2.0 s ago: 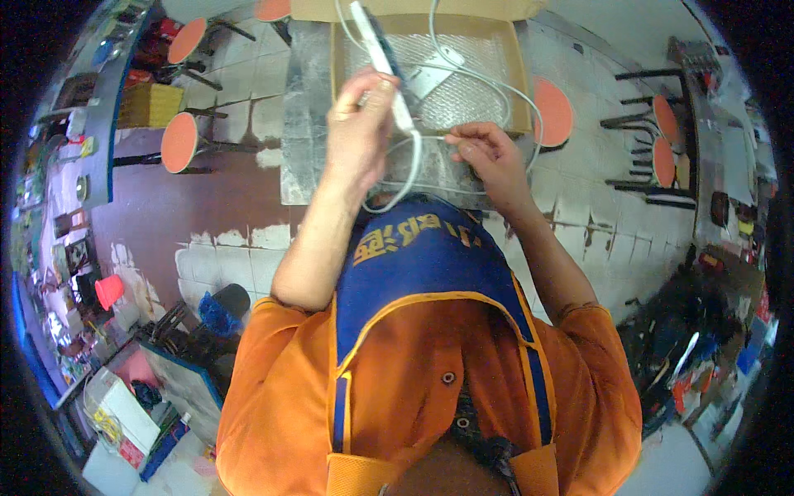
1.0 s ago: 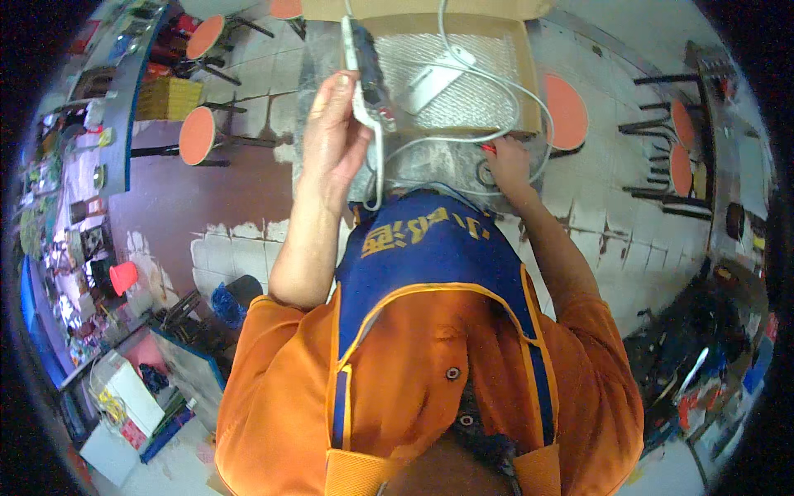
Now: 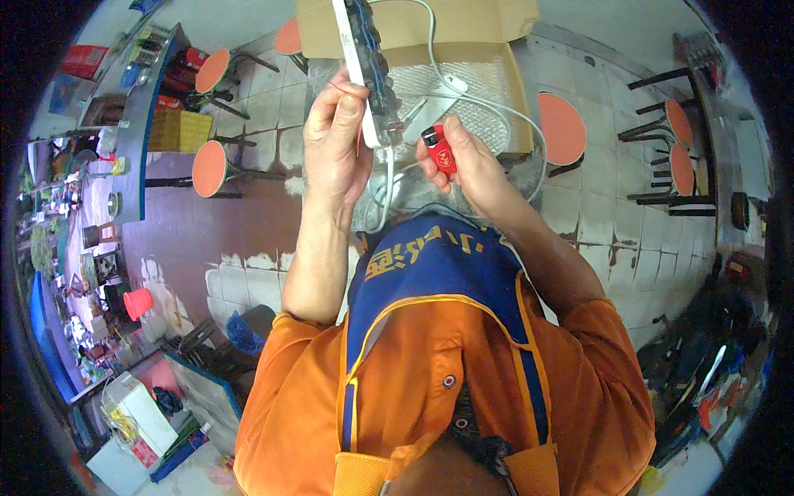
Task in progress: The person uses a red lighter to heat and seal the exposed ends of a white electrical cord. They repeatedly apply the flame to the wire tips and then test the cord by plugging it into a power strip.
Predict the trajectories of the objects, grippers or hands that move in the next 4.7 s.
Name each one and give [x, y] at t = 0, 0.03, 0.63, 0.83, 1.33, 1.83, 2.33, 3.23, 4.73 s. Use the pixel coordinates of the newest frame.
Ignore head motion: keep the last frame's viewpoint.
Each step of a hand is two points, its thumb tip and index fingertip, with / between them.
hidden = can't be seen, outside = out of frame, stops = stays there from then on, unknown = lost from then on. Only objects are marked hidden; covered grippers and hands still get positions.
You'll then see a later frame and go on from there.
opened white power strip with cord: [368, 72] [371, 72] [430, 49] [441, 46] [446, 20] [463, 42] [464, 40] [462, 36] [453, 36]
red lighter: [438, 150] [440, 151] [465, 114] [462, 120] [473, 111] [473, 118] stops
left hand: [346, 99]/[359, 93] [350, 99]/[362, 94] [404, 69]/[416, 56] [422, 81]/[429, 71] [431, 72]/[434, 62] [441, 63]/[452, 54] [440, 64]/[453, 56] [438, 65]/[450, 66] [430, 66]/[444, 60]
right hand: [447, 120]/[419, 150] [448, 120]/[421, 153] [477, 105]/[466, 101] [479, 112]/[471, 99] [496, 101]/[467, 99] [488, 112]/[484, 98] stops

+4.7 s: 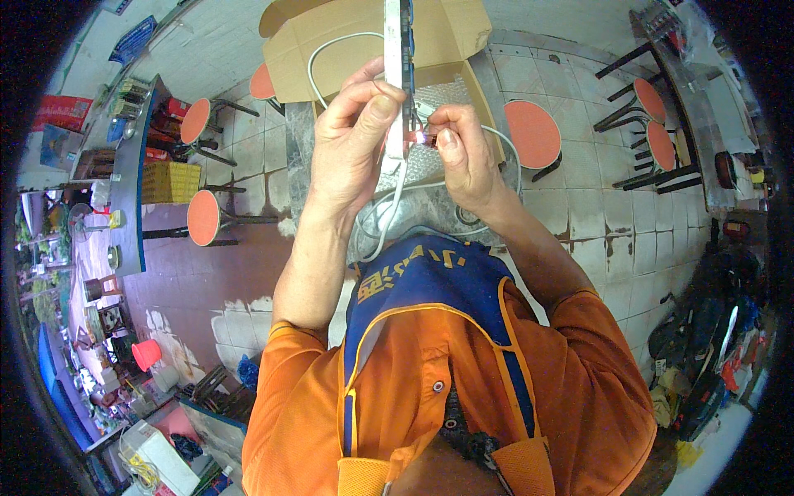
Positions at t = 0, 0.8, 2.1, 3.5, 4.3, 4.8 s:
opened white power strip with cord: [398, 72] [398, 73] [397, 74] [371, 92] [355, 105] [331, 111]
red lighter: [427, 140] [427, 141] [428, 142] [421, 161] [420, 165] [441, 154]
left hand: [382, 102]/[395, 95] [383, 105]/[396, 96] [383, 103]/[395, 100] [371, 117]/[381, 108] [354, 126]/[364, 119] [325, 129]/[336, 124]
right hand: [442, 131]/[436, 120] [441, 134]/[437, 120] [439, 135]/[436, 120] [408, 162]/[410, 145] [409, 170]/[414, 155] [428, 164]/[429, 153]

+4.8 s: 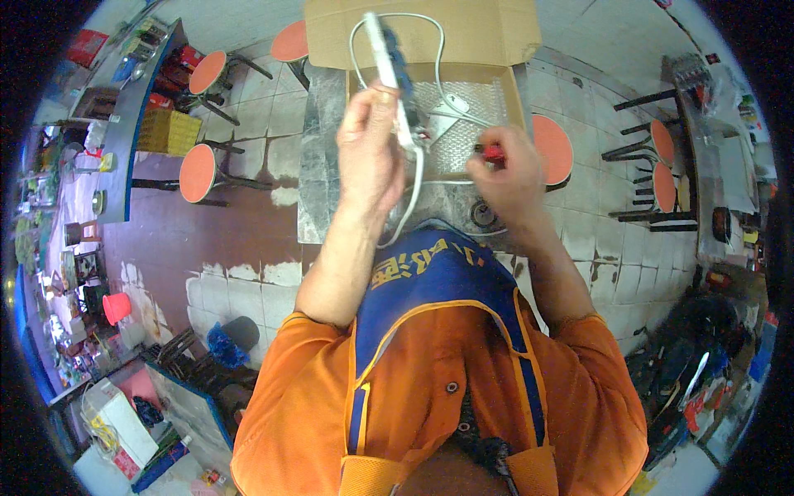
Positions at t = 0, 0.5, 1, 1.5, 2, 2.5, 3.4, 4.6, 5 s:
opened white power strip with cord: [392, 81] [375, 69] [385, 68] [391, 70] [402, 81] [396, 82] [405, 86] [405, 83] [394, 81]
red lighter: [491, 153] [482, 190] [488, 136] [478, 142] [491, 128] [480, 133] [486, 121] [470, 132] [487, 128]
left hand: [382, 97]/[393, 95] [357, 92]/[371, 88] [364, 92]/[378, 84] [391, 93]/[401, 82] [375, 88]/[392, 84] [376, 88]/[391, 83] [381, 88]/[399, 85] [394, 94]/[405, 91] [392, 104]/[399, 95]
right hand: [475, 160]/[481, 149] [462, 192]/[465, 183] [445, 139]/[466, 87] [437, 143]/[450, 92] [446, 126]/[458, 87] [436, 131]/[447, 92] [446, 124]/[448, 110] [437, 141]/[437, 129] [445, 139]/[441, 135]

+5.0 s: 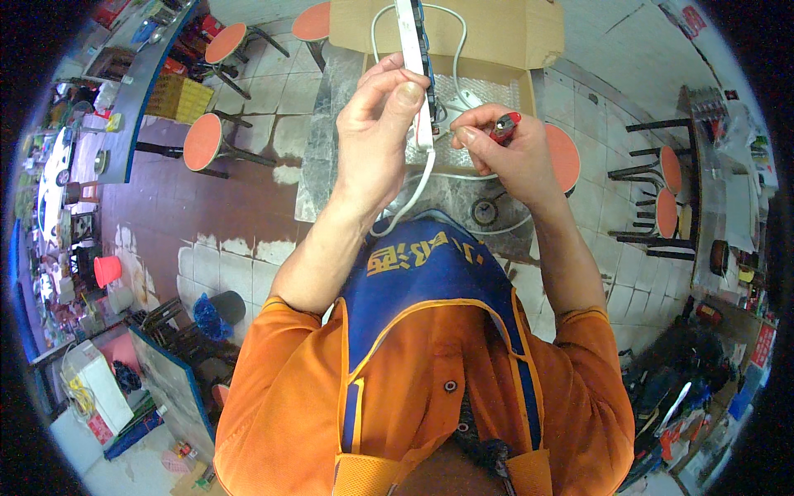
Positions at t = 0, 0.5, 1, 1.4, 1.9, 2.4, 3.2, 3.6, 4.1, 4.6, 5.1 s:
opened white power strip with cord: [418, 68] [438, 79] [427, 76] [453, 67] [475, 69] [472, 67] [467, 68] [467, 68] [451, 61] [447, 67] [398, 50]
red lighter: [504, 128] [501, 129] [489, 137] [480, 142] [486, 147] [484, 144] [481, 145] [478, 145] [519, 168] [484, 171] [499, 199]
left hand: [414, 91]/[421, 83] [427, 109]/[434, 104] [398, 90]/[416, 87] [419, 81]/[437, 80] [443, 89]/[456, 85] [443, 88]/[456, 85] [438, 90]/[451, 86] [440, 89]/[453, 83] [422, 84]/[439, 81] [425, 95]/[438, 92] [364, 74]/[383, 69]
right hand: [461, 133]/[457, 129] [459, 144]/[457, 149] [460, 135]/[457, 146] [502, 127]/[474, 144] [513, 134]/[479, 150] [508, 132]/[477, 148] [507, 133]/[477, 146] [503, 134]/[478, 147] [479, 159]/[493, 133] [456, 151]/[472, 137] [476, 188]/[478, 185]

